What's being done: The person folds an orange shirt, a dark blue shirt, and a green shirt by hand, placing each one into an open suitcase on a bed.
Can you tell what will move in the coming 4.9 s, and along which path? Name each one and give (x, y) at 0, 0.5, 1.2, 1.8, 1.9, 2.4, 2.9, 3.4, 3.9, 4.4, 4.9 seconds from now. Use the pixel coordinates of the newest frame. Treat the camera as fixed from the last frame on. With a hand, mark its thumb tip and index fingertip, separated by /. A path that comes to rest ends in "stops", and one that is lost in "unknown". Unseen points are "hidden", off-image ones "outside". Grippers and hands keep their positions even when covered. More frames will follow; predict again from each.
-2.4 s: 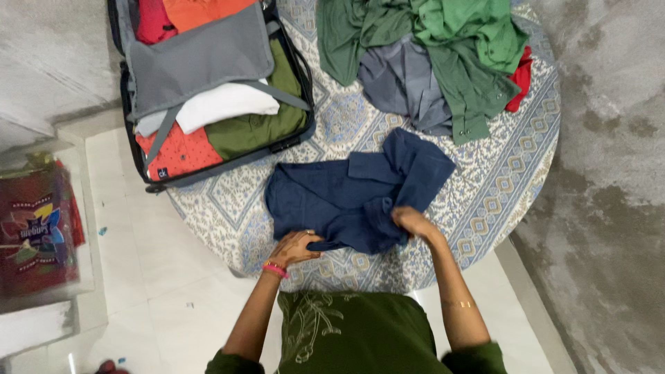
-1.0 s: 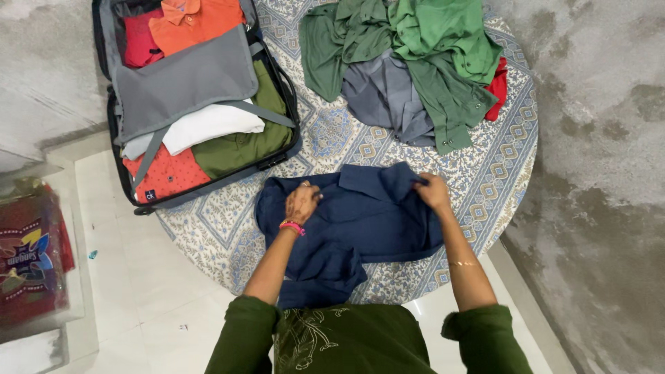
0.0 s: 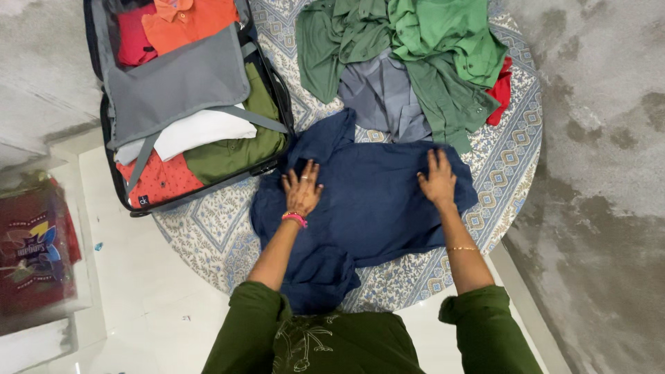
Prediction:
dark blue shirt: (359, 203) (357, 208) (367, 216) (373, 217) (373, 219) (371, 204) (371, 197) (365, 199) (360, 202) (357, 199) (351, 202)
left hand: (321, 187)/(315, 164) (359, 266)/(355, 241) (353, 295)/(349, 284) (330, 282)/(340, 266) (324, 280)/(335, 266) (299, 231)/(293, 223) (305, 201)/(298, 178) (348, 253)/(350, 228) (305, 267)/(280, 233) (267, 229)/(280, 231) (270, 227)/(264, 221)
right hand: (419, 174)/(432, 151) (411, 245)/(409, 236) (453, 281)/(448, 272) (469, 292)/(467, 282) (476, 288)/(473, 280) (478, 231)/(477, 223) (461, 206)/(467, 202) (429, 221)/(448, 204) (352, 248)/(343, 235) (303, 251)/(291, 237) (342, 146)/(319, 162)

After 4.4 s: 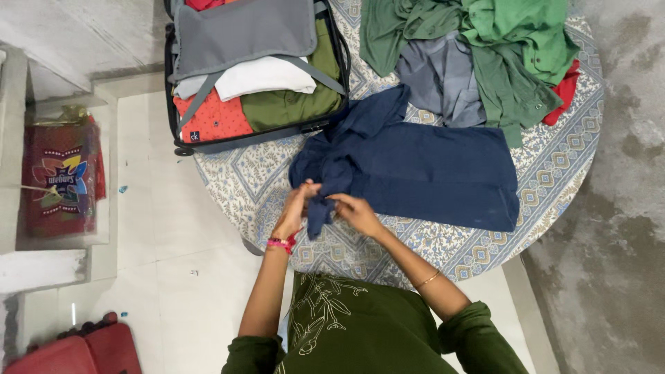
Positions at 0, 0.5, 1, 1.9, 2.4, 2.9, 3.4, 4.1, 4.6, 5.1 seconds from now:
left hand: (309, 185)/(319, 190) (309, 185)/(304, 179) (340, 193)/(340, 189) (354, 191)/(338, 176) (330, 169)/(326, 171) (325, 172)/(326, 171) (323, 179)/(323, 177) (329, 177)/(321, 166) (361, 178)/(360, 157) (364, 181)/(360, 155)
right hand: (341, 212)/(332, 196) (408, 110)/(382, 123) (417, 125)/(411, 128) (500, 191)/(491, 191) (515, 200)/(509, 198) (500, 200)/(503, 209) (505, 203)/(514, 202) (455, 189)/(464, 176) (387, 110)/(403, 92) (387, 111)/(387, 107)

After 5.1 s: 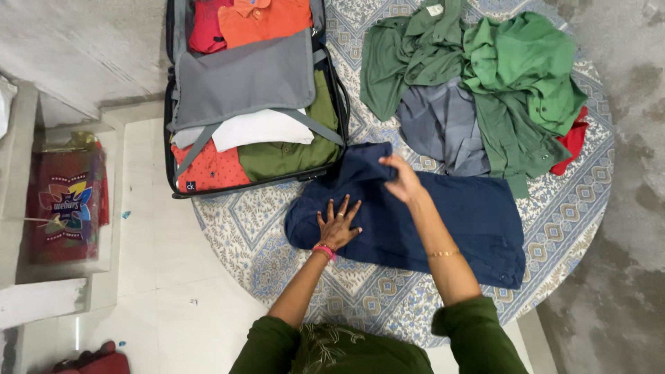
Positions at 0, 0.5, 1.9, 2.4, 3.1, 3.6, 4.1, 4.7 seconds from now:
dark blue shirt: (405, 220) (405, 231) (399, 235) stops
left hand: (361, 231)/(358, 202) (306, 228)/(318, 224) (357, 244)/(349, 225) (356, 243)/(353, 229) (340, 225)/(327, 199) (303, 238)/(324, 219) (308, 232)/(318, 224) (316, 217)/(321, 211)
right hand: (385, 162)/(384, 158) (348, 285)/(346, 271) (489, 201)/(486, 201) (486, 240)/(520, 236) (439, 228)/(453, 211) (362, 312)/(355, 297) (449, 250)/(447, 231) (491, 257)/(482, 241)

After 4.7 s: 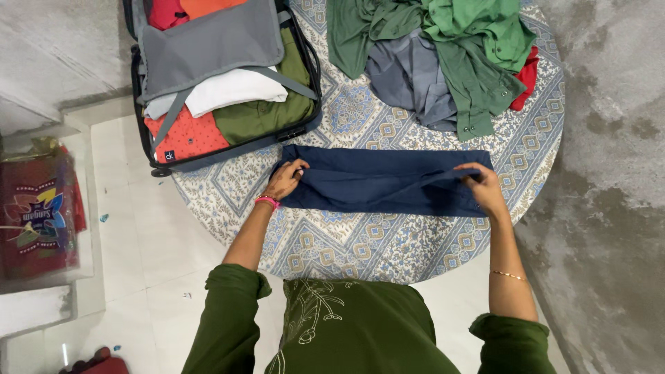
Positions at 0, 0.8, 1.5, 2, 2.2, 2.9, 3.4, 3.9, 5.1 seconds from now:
dark blue shirt: (384, 181) (382, 183) (393, 184) (389, 187) (387, 187) (348, 180) (344, 181) (334, 176) (331, 178)
left hand: (301, 173)/(305, 167) (314, 166)/(312, 151) (367, 186)/(362, 166) (435, 208)/(439, 182) (435, 210)/(435, 187) (368, 174)/(375, 174) (359, 180)/(360, 173) (300, 172)/(301, 163) (323, 182)/(319, 162)
right hand: (467, 183)/(457, 170) (454, 185)/(452, 169) (467, 183)/(504, 181) (476, 188)/(485, 182) (476, 184)/(491, 174) (392, 180)/(398, 164) (385, 191)/(395, 171) (349, 195)/(352, 171) (344, 185)/(350, 161)

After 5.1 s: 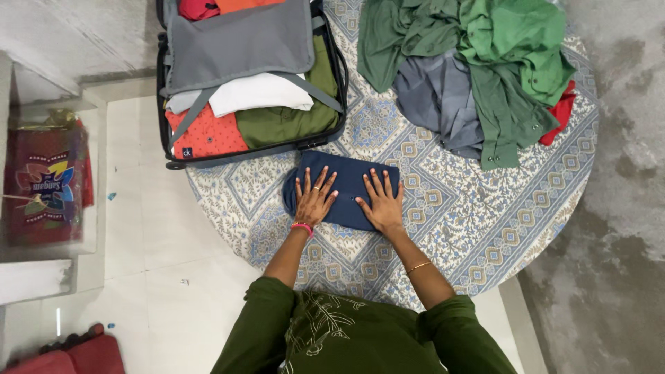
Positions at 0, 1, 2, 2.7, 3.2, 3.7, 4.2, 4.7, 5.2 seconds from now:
dark blue shirt: (345, 190) (344, 200) (364, 221) (336, 216) (259, 139) (180, 7) outside outside outside
left hand: (336, 194)/(334, 173) (297, 190)/(326, 186) (326, 218)/(324, 207) (294, 216)/(289, 201) (209, 134)/(202, 107) outside outside outside outside
right hand: (357, 199)/(366, 175) (397, 217)/(384, 219) (406, 228)/(414, 218) (382, 224)/(388, 202) (324, 153)/(325, 140) (231, 33)/(231, 39) outside (219, 15)/(226, 17) (228, 38)/(240, 39)

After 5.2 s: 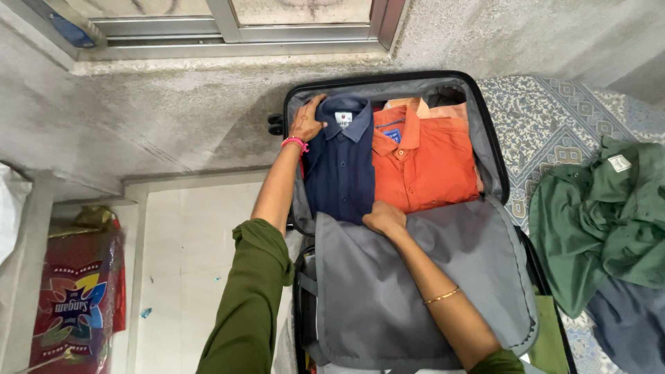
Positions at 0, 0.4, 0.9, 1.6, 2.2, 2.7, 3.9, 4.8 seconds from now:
light green shirt: outside outside outside outside outside outside (659, 314) outside
left hand: (326, 123)/(324, 92) (312, 125)/(313, 100) (370, 145)/(366, 124) (361, 158)/(360, 135) (516, 225)/(531, 196) (664, 325)/outside outside/(650, 373) outside
right hand: (370, 217)/(377, 210) (372, 218)/(376, 212) (346, 214)/(351, 191) (364, 195)/(367, 174) (527, 243)/(545, 216) outside outside outside

